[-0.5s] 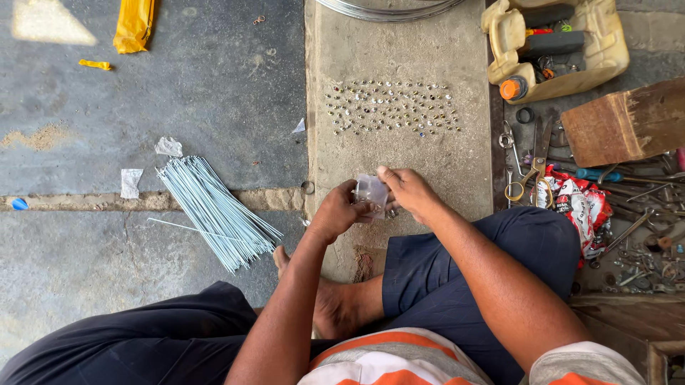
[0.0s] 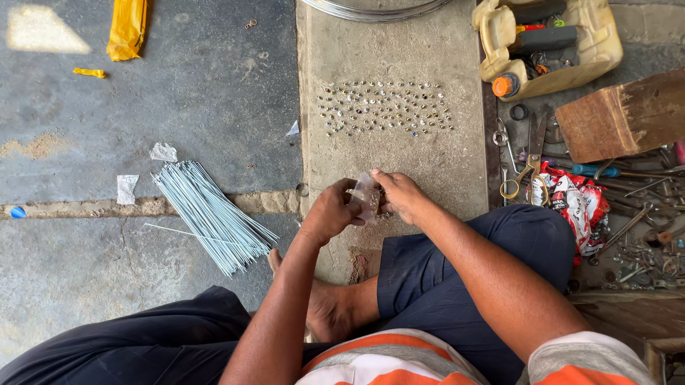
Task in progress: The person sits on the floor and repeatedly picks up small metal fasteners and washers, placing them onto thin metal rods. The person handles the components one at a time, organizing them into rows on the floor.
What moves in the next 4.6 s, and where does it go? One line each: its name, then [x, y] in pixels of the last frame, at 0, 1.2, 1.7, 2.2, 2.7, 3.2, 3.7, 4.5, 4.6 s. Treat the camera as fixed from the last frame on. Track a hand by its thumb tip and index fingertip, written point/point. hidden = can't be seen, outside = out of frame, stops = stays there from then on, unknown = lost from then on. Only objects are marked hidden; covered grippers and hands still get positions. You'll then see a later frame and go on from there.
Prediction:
small clear plastic bag of fasteners: [365, 197] [365, 227] [358, 250] stops
handful of small brass fasteners: hidden [386, 175] [339, 199] [325, 190] stops
left hand: [359, 206]/[356, 187] [364, 231]/[370, 223] [327, 183]/[344, 189] [321, 185]/[328, 181] [324, 183]/[325, 182] [326, 185]/[328, 184] [327, 186]/[330, 185] stops
right hand: [376, 172]/[369, 185] [379, 185]/[376, 182] [342, 203]/[337, 196] [363, 208]/[375, 183] [364, 171]/[365, 171] [349, 190]/[346, 179] [375, 177]/[373, 173] [366, 161]/[364, 157] [359, 163]/[360, 158]

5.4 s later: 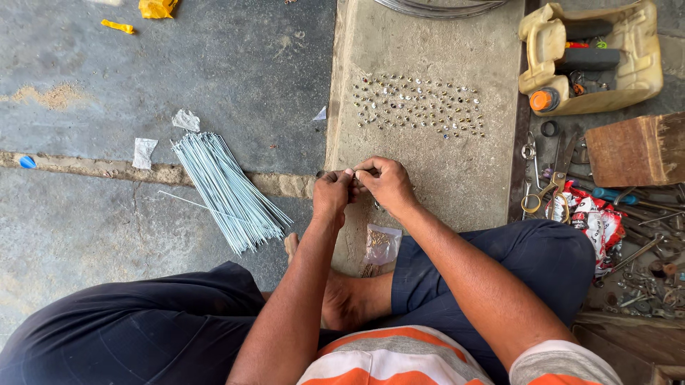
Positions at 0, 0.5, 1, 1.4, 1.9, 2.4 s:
right hand: [359, 174]/[357, 172] [375, 149]/[374, 146] [357, 114]/[362, 107] [385, 150]/[383, 147] [385, 164]/[382, 157] [372, 168]/[371, 163]

